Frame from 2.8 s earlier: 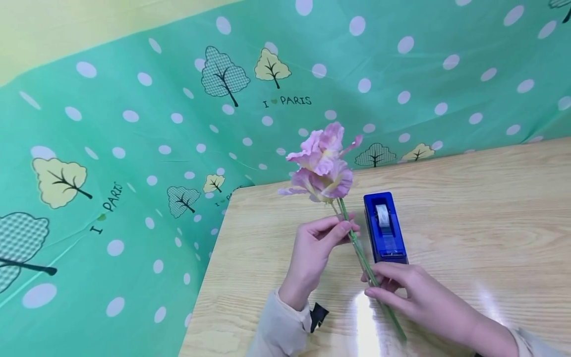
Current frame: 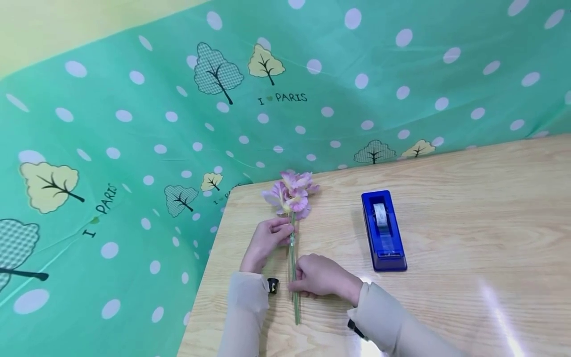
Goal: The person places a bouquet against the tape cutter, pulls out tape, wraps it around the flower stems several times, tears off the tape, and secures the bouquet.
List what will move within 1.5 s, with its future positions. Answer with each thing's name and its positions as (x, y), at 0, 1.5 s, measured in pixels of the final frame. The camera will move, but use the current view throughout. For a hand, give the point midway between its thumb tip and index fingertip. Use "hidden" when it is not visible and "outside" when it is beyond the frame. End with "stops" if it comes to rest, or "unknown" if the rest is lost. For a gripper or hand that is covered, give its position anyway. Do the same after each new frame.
left hand: (289, 225) (285, 213)

